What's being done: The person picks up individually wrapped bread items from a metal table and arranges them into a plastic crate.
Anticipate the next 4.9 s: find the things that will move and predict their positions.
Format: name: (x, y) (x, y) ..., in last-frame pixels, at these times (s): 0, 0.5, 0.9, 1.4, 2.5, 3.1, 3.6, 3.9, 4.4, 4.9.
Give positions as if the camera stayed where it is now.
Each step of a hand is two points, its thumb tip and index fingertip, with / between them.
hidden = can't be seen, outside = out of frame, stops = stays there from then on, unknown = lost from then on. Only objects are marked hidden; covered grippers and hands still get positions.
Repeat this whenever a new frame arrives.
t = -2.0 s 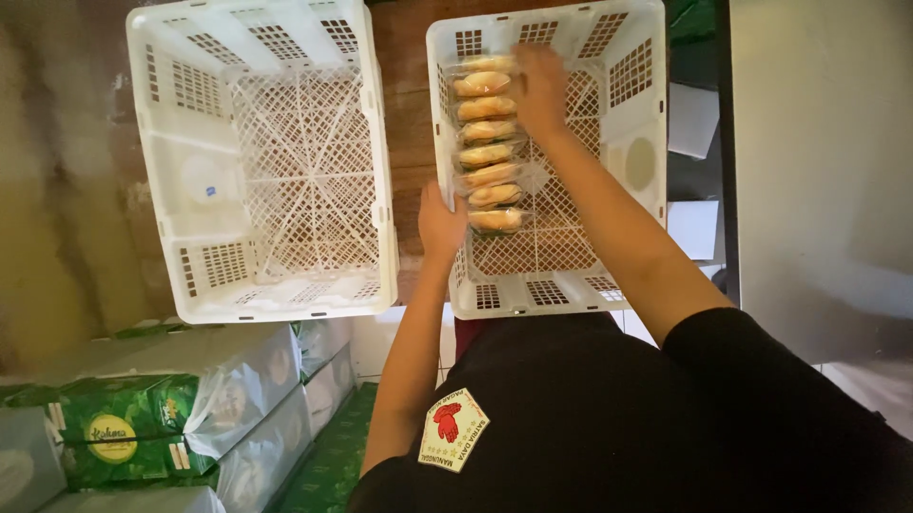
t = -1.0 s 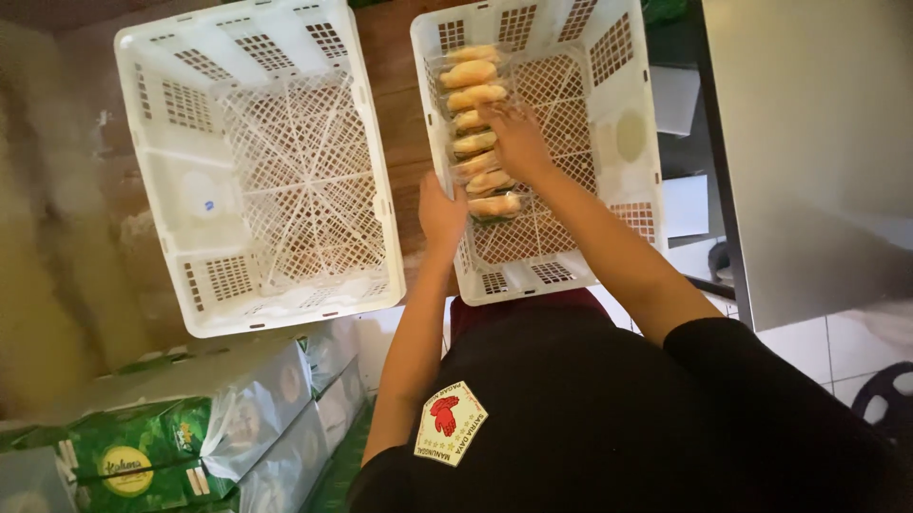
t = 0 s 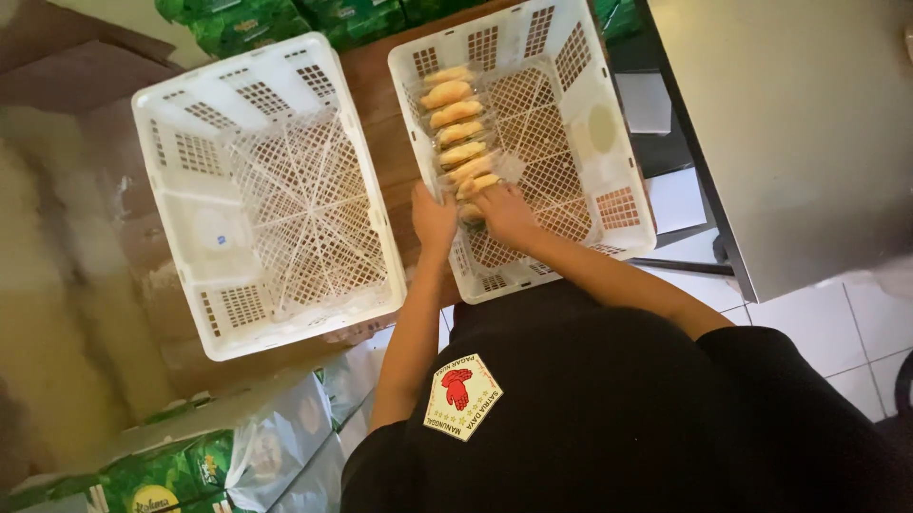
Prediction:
wrapped round bread: hidden outside outside outside (717, 132) (539, 215) (507, 236) (491, 226) stops
left hand: (448, 190)/(429, 184) (442, 190)/(426, 185) (439, 194)/(420, 200) (456, 244)/(435, 257) (457, 250)/(438, 255) (467, 251)/(450, 245) stops
right hand: (488, 216)/(474, 195) (545, 196)/(533, 192) (810, 67)/(795, 65) (793, 25)/(792, 8) (721, 140)/(725, 132) (557, 219)/(550, 200) (529, 250)/(520, 226) (509, 243)/(513, 219) (495, 265)/(490, 248) (489, 268)/(486, 255)

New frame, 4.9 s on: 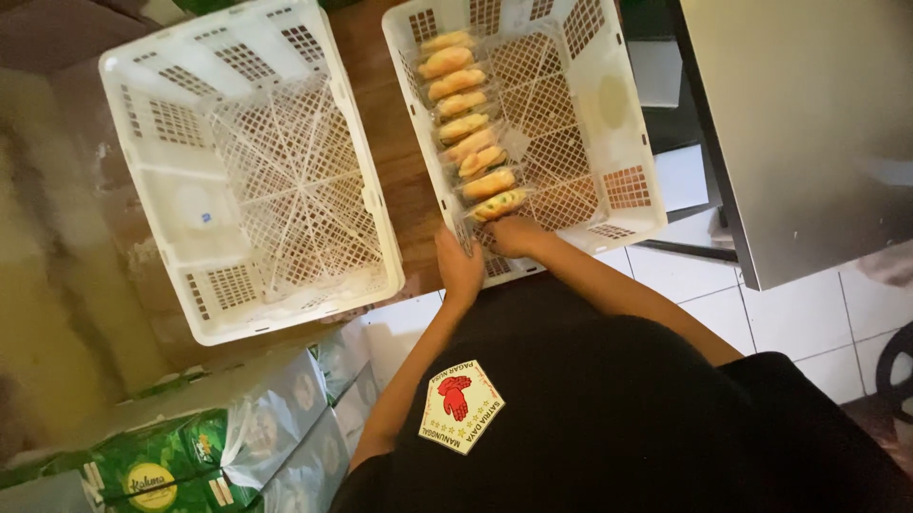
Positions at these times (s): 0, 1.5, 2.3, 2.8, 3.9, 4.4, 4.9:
wrapped round bread: hidden hidden hidden outside hidden (827, 50) (615, 72)
left hand: (474, 239)/(452, 224) (473, 240)/(448, 220) (471, 242)/(449, 227) (467, 238)/(446, 220) (457, 228)/(433, 223) (458, 234)/(441, 228) (463, 233)/(441, 220)
right hand: (493, 249)/(489, 235) (484, 235)/(493, 220) (503, 264)/(506, 264) (564, 238)/(555, 248) unknown

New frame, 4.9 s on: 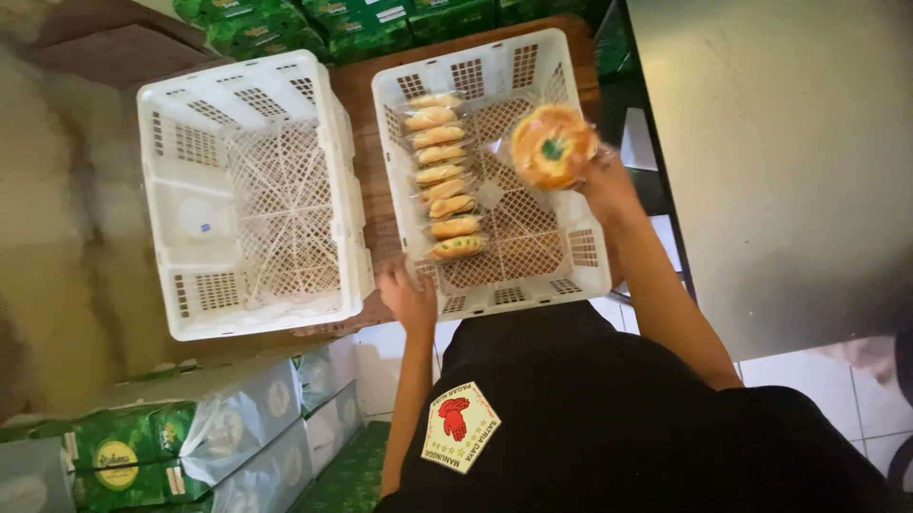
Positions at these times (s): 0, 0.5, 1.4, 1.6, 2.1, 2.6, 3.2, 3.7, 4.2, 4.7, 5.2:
wrapped round bread: (552, 147) (451, 220) (467, 258) (467, 257) (470, 257) (469, 258) (468, 258) (454, 259) (453, 254) (458, 256) (461, 254)
left hand: (424, 270)/(405, 256) (441, 234)/(443, 204) (465, 273)/(458, 246) (461, 265)/(458, 250) (461, 265)/(463, 250) (461, 270)/(463, 249) (458, 270)/(464, 246) (458, 279)/(462, 249) (458, 267)/(461, 246) (469, 275)/(466, 250) (465, 269)/(467, 249)
right hand: (575, 155)/(568, 140) (500, 232)/(503, 200) (480, 267)/(477, 250) (476, 265)/(474, 250) (482, 290)/(489, 293) (462, 293)/(465, 286) (465, 292)/(470, 289) (467, 308)/(471, 306) (479, 316)/(475, 301) (481, 295)/(486, 292) (469, 288)/(470, 284)

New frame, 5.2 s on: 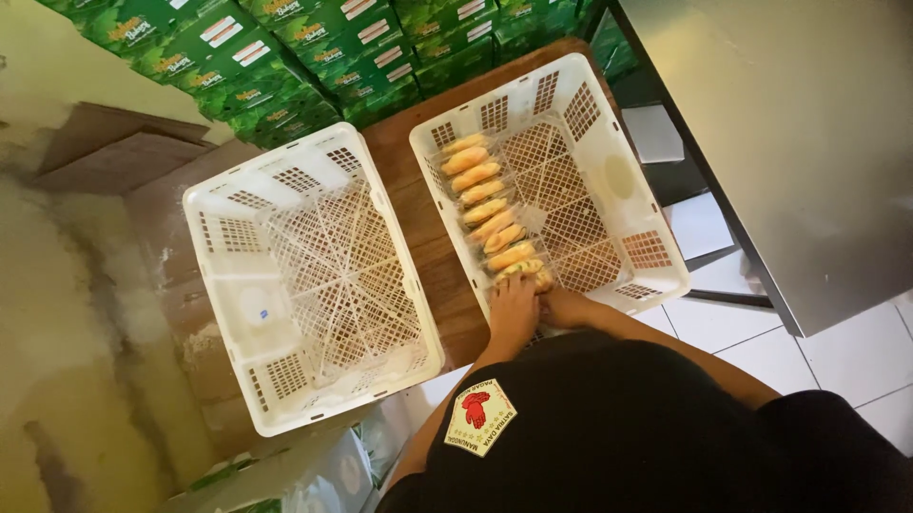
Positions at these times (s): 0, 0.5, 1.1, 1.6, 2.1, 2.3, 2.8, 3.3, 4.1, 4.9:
white plastic crate with bread: (546, 200) (546, 200) (541, 198) (549, 201) (546, 200) (545, 199) (522, 200) (519, 208) (539, 201) (539, 201)
wrapped round bread: (534, 284) (529, 281) (528, 282) (511, 288) (510, 290) (513, 289) (513, 290) (512, 287) (525, 286) (525, 286)
wrapped round bread: hidden hidden hidden hidden hidden hidden outside outside (664, 161) (547, 294)
left hand: (536, 297)/(533, 278) (543, 298)/(537, 295) (543, 291)/(536, 293) (542, 305)/(527, 303) (553, 311)/(532, 298) (559, 314)/(534, 291) (558, 314)/(531, 299) (554, 312)/(543, 311) (574, 266)/(573, 276) (541, 310)/(536, 287)
right hand: (534, 316)/(532, 311) (529, 317)/(529, 314) (580, 322)/(576, 317) (628, 327)/(605, 306) (626, 324)/(601, 305) (625, 324)/(602, 306) (754, 137)/(742, 132) outside (670, 186)/(678, 166) (570, 287)/(564, 272)

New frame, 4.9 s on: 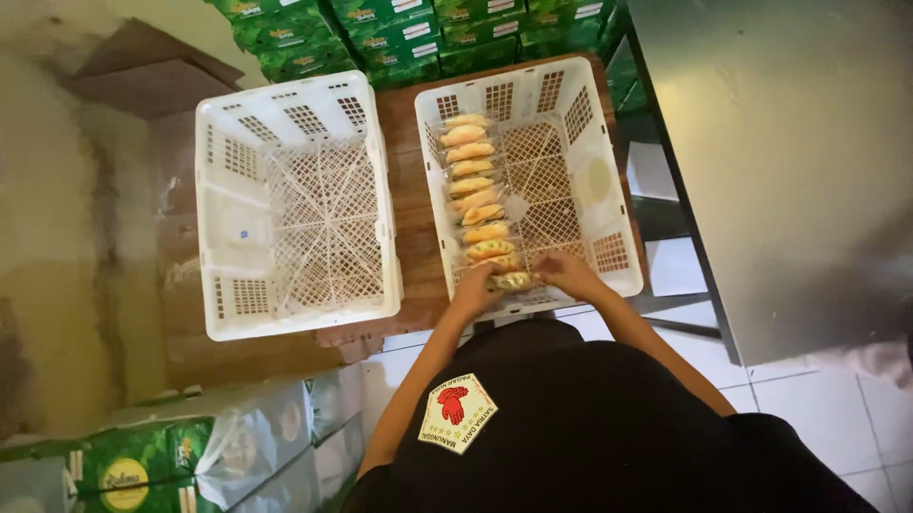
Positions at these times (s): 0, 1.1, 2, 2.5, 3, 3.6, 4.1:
wrapped round bread: (514, 281) (495, 286) stops
left hand: (503, 290)/(503, 268) (468, 275)/(475, 258) (469, 274)/(475, 265) (469, 273)/(473, 264) (476, 265)/(481, 256) (549, 251)/(536, 243) (559, 276)/(554, 275)
right hand: (535, 276)/(534, 263) (531, 279)/(531, 266) (619, 255)/(629, 240) (614, 255)/(623, 246) (616, 249)/(622, 235) stops

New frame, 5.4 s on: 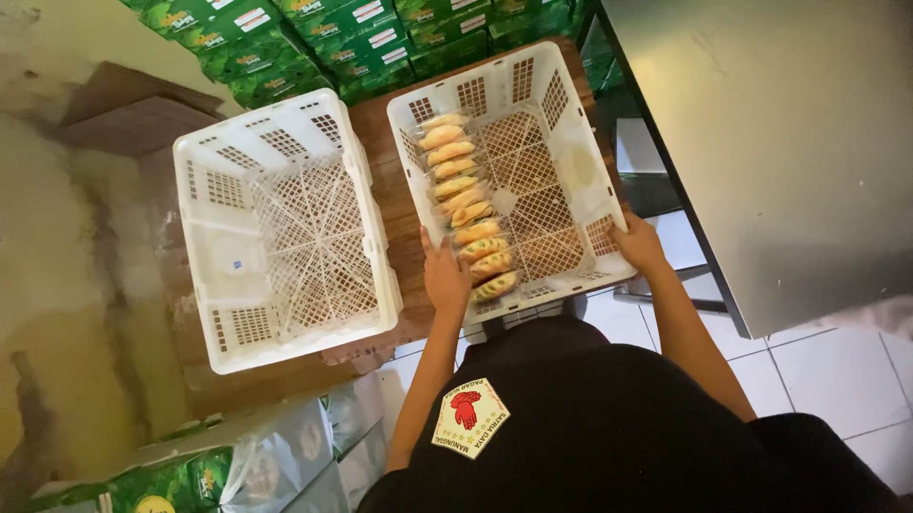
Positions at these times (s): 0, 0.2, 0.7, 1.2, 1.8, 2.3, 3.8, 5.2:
right hand: (609, 228)/(614, 220) (609, 229)/(613, 222) (610, 230)/(611, 223) (612, 231)/(612, 223) (610, 230)/(613, 222) (609, 228)/(612, 223) (607, 228)/(610, 222) (866, 115)/(853, 115)

